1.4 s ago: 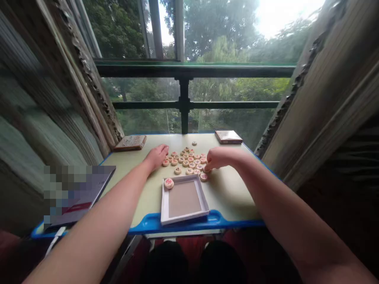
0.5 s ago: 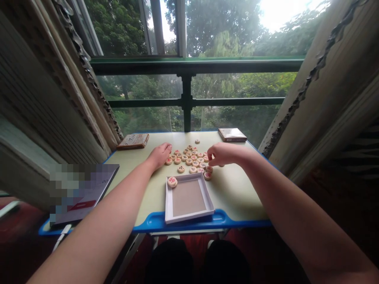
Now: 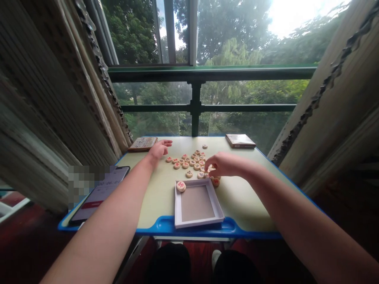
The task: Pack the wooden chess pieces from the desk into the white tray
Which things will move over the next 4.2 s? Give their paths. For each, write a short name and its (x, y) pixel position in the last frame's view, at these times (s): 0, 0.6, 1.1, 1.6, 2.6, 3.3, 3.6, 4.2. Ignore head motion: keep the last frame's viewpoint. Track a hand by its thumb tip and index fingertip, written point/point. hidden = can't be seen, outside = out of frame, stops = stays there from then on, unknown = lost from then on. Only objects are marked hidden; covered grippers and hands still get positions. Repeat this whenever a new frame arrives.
left hand: (167, 152)/(174, 143) (169, 160)/(176, 153) (177, 165)/(181, 160) (179, 161)/(183, 155) (186, 158)/(187, 158) (184, 158)/(185, 158) (184, 158)/(185, 158) (189, 163)/(185, 162)
right hand: (212, 174)/(206, 172) (213, 165)/(211, 167) (211, 155)/(206, 150) (209, 160)/(202, 162) (222, 158)/(218, 159) (219, 185)/(214, 180) (224, 180)/(214, 175) (223, 185)/(217, 179)

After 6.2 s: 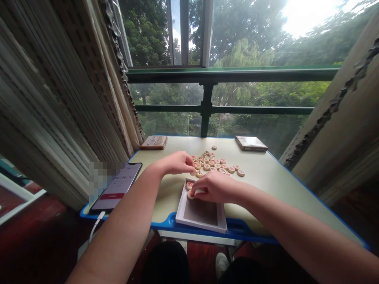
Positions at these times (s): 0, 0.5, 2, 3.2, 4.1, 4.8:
round wooden chess piece with red character: (193, 172) (192, 175) (202, 154) (188, 185) stops
left hand: (194, 172)/(192, 174) (194, 174)/(192, 176) (203, 157)/(202, 146) unknown
right hand: (198, 196)/(193, 196) (194, 199)/(188, 202) (203, 156)/(203, 153) (190, 187)/(188, 187) (211, 159)/(211, 158) (210, 160)/(212, 163)

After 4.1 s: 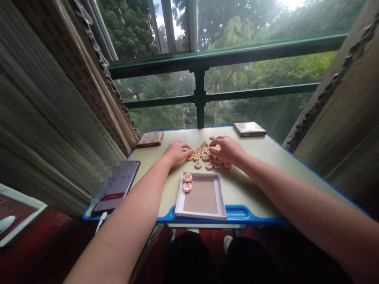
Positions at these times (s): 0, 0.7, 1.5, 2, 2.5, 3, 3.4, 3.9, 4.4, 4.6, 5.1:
round wooden chess piece with red character: hidden (188, 157) (188, 157) (188, 157) (188, 157) (188, 157) (186, 155) (194, 151) (197, 153) (189, 177) (187, 183)
left hand: (193, 150)/(188, 148) (189, 150)/(189, 150) (188, 148)/(190, 146) (187, 151)/(189, 151) (182, 150)/(189, 146) (183, 148)/(190, 145) (191, 149)/(189, 148) (196, 151)/(198, 149) (189, 144)/(193, 145) (180, 139)/(186, 140) (183, 139)/(187, 141)
right hand: (209, 148)/(209, 147) (208, 149)/(210, 152) (210, 147)/(209, 148) (188, 177)/(188, 176) (187, 177)/(189, 178) (188, 175)/(188, 174) (205, 147)/(204, 147) (197, 155)/(195, 150) (195, 158)/(197, 154) (191, 179)/(192, 174) (187, 186)/(189, 182)

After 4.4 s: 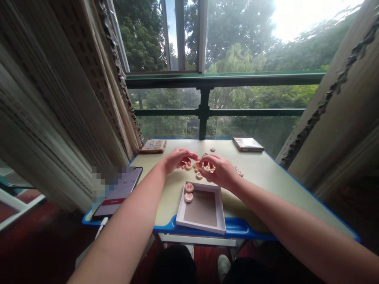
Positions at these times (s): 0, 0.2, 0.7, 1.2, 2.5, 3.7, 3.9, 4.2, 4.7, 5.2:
round wooden chess piece with red character: (200, 164) (190, 188) (188, 193) stops
left hand: (193, 155)/(196, 156) (185, 150)/(190, 151) (187, 150)/(190, 152) (188, 151)/(191, 153) (186, 159)/(190, 158) (191, 166)/(194, 159) (194, 165)/(194, 161) (188, 168)/(196, 162) (182, 170)/(195, 161) (185, 170)/(195, 160)
right hand: (198, 170)/(200, 166) (193, 190)/(194, 185) (189, 196)/(191, 193) (190, 198)/(191, 194) (223, 160)/(225, 164) (219, 160)/(217, 160) (221, 160)/(219, 160) (222, 161)/(219, 162) stops

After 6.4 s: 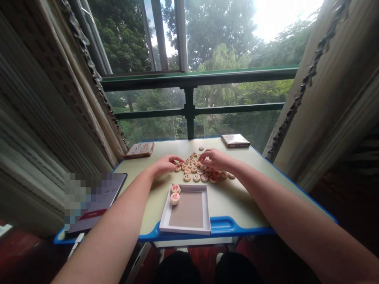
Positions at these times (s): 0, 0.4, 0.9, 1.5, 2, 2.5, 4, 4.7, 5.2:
left hand: (176, 169)/(185, 163) (176, 172)/(185, 163) (178, 170)/(185, 163) (178, 169)/(184, 163) (170, 159)/(175, 154) (170, 166)/(176, 156) (177, 165)/(180, 160) (180, 164)/(182, 162) (184, 162)/(182, 159)
right hand: (203, 161)/(200, 162) (215, 158)/(210, 158) (210, 161)/(207, 159) (208, 163)/(208, 160) (214, 161)/(215, 164) (212, 160)/(214, 163) (216, 157)/(217, 159) (208, 157)/(204, 156) (203, 162)/(199, 163)

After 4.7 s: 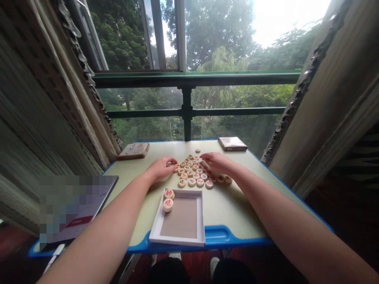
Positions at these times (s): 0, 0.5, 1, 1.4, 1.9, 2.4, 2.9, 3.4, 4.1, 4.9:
round wooden chess piece with red character: (209, 184) (209, 184) (209, 184) (209, 184) (209, 184) (209, 184) (209, 184) (207, 185) (180, 213) (164, 216)
left hand: (175, 167)/(177, 165) (179, 165)/(177, 162) (178, 162)/(176, 159) (179, 161)/(176, 159) (178, 161)/(177, 161) (179, 162)/(177, 162) (179, 162)/(177, 163) (178, 162)/(176, 163) (178, 162)/(176, 163) (175, 154)/(174, 164)
right hand: (204, 160)/(200, 159) (199, 166)/(195, 167) (205, 159)/(201, 160) (208, 162)/(200, 160) (208, 165)/(208, 166) (216, 175)/(215, 175) (213, 186)/(212, 179) (209, 189)/(206, 185) (183, 217)/(184, 210) (169, 214)/(177, 217)

